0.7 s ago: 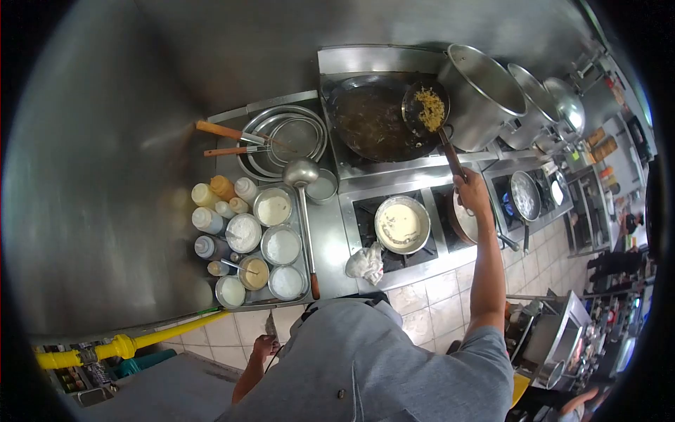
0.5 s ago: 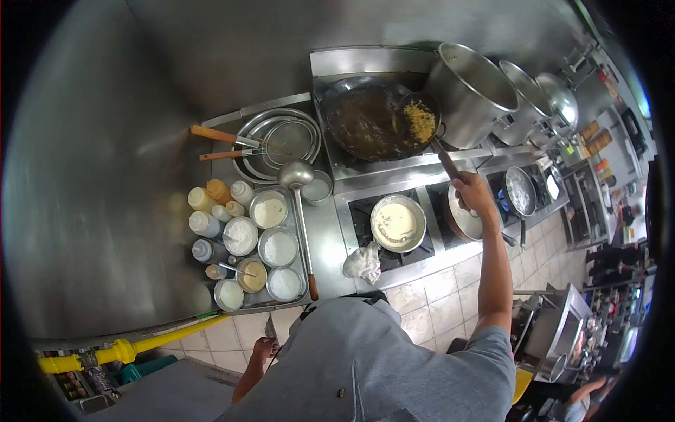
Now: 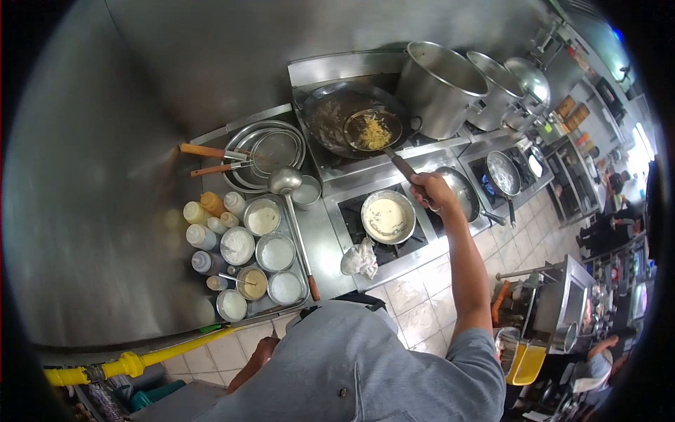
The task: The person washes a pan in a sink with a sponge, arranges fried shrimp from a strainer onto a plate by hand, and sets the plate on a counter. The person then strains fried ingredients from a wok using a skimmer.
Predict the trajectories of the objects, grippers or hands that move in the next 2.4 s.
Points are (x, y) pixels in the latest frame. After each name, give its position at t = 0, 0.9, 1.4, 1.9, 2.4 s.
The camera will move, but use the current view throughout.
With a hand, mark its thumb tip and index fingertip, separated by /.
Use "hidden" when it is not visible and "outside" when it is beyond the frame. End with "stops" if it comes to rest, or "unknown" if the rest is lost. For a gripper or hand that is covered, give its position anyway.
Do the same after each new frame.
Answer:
wire skimmer with wooden handle: (379, 137) (356, 128) (368, 142) (376, 142) (369, 118)
kitchen knife: (274, 332) (270, 342) (270, 342) (270, 342) (279, 349)
left hand: (282, 347)/(280, 345) (276, 353)/(275, 353) (268, 342)/(266, 340) (268, 336)/(268, 337) (283, 340)/(280, 340)
right hand: (414, 175)/(414, 184) (381, 163)/(382, 169) (385, 174)/(383, 176) (388, 179)/(388, 184) (380, 162)/(381, 172)

